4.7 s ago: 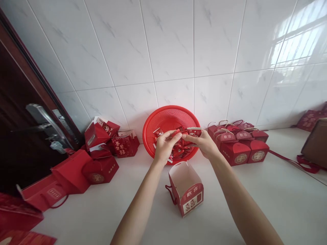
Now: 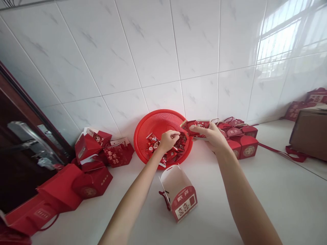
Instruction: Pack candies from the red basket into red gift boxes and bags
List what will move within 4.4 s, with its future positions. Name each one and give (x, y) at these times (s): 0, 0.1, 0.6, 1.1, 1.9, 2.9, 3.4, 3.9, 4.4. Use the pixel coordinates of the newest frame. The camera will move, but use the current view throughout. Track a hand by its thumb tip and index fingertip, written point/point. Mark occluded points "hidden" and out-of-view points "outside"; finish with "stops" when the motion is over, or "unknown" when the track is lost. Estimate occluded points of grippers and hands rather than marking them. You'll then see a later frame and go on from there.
left hand: (178, 135)/(182, 134) (179, 140)/(183, 138) (174, 134)/(176, 137) (169, 134)/(172, 133) (181, 142)/(181, 143) (180, 144)/(180, 142) (178, 142)/(179, 139) (178, 141)/(181, 141) (180, 129)/(178, 131)

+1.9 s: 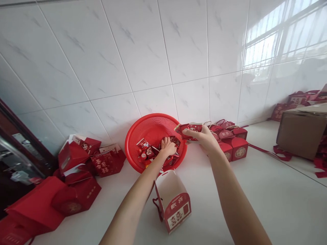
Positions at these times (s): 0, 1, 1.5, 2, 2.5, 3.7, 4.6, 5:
small red patterned candy carton: (190, 131) (190, 132) (189, 132) (190, 132) (190, 132) (185, 143) (184, 147) (188, 143)
left hand: (175, 146)/(175, 147) (173, 148)/(174, 146) (172, 147)/(173, 143) (172, 145)/(175, 145) (172, 134)/(170, 136) (161, 163)/(161, 151) (158, 161)/(161, 160) (161, 162)/(164, 164)
right hand: (182, 130)/(182, 131) (182, 130)/(183, 131) (182, 131)/(182, 131) (181, 131)/(182, 131) (181, 132)/(181, 132) (162, 163)/(163, 160) (159, 173)/(165, 167) (162, 145)/(169, 147)

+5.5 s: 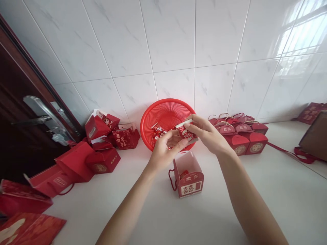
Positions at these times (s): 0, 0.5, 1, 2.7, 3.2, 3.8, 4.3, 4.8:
small red patterned candy carton: (185, 131) (183, 137) (185, 136) (185, 174) (185, 174) (185, 174) hidden hidden
left hand: (189, 139)/(187, 135) (181, 137)/(180, 130) (181, 137)/(179, 133) unknown
right hand: (183, 123)/(187, 129) (185, 133)/(184, 131) (188, 132)/(190, 130) unknown

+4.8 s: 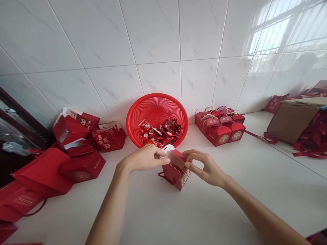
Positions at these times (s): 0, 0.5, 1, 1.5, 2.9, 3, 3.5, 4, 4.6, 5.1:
red gift box with white label: (177, 169) (178, 170) (178, 170) (178, 170) (179, 167) (178, 167) (182, 166) (185, 166) (187, 159) (191, 157)
left hand: (169, 159)/(163, 159) (178, 157)/(178, 144) (177, 159)/(176, 148) (177, 151)/(173, 154) (179, 165)/(183, 157) (178, 164)/(182, 156) (169, 161)/(174, 149) (182, 161)/(179, 146) (187, 155)/(181, 153) (185, 153)/(186, 148)
right hand: (186, 163)/(188, 169) (185, 164)/(181, 158) (181, 165)/(179, 156) (178, 166)/(180, 156) (190, 150)/(185, 157) (188, 155)/(184, 152) (183, 172)/(181, 151) (191, 169)/(184, 148) (184, 166)/(186, 146) (192, 162)/(190, 147)

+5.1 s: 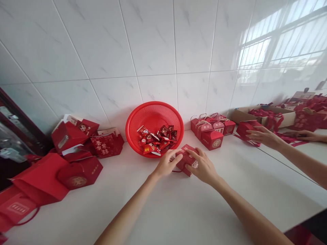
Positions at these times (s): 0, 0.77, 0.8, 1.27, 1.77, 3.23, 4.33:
red gift box with white label: (187, 160) (238, 147) (237, 146) (231, 136) (227, 135) (225, 132) (225, 132)
red gift box with gold emblem: (80, 174) (80, 174) (80, 174) (80, 174) (80, 174) (115, 179) (174, 167)
left hand: (181, 156)/(182, 151) (182, 173)/(184, 178) (182, 173)/(184, 178) (183, 175)/(184, 181) (183, 175)/(184, 181) (120, 164)/(108, 173) (171, 167)/(175, 159)
right hand: (188, 165)/(186, 150) (239, 148)/(240, 138) (237, 146)/(239, 137) (226, 137)/(234, 133) (227, 138)/(227, 139) (183, 176)/(178, 177) (183, 165)/(184, 158)

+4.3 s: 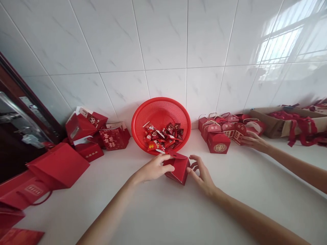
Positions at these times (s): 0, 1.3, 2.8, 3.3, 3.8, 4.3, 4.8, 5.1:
red gift box with gold emblem: (178, 168) (180, 176) (190, 174) stops
white and red candy packet: hidden hidden hidden hidden hidden (150, 128) (190, 145) (195, 148)
left hand: (175, 168)/(179, 160) (180, 176)/(181, 162) (161, 148)/(164, 142) (154, 152)/(154, 142) (157, 139)/(158, 135) (158, 132)/(158, 128) (186, 145)/(185, 136) (192, 150)/(191, 141)
right hand: (188, 166)/(189, 159) (181, 191)/(180, 160) (201, 157)/(193, 152) (195, 158)/(190, 159) (194, 159)/(189, 160) (194, 159)/(189, 160) (201, 152)/(194, 151) (199, 153)/(193, 156)

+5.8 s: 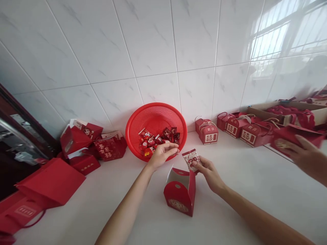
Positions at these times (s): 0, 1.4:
left hand: (179, 149)/(179, 147) (155, 134)/(154, 130)

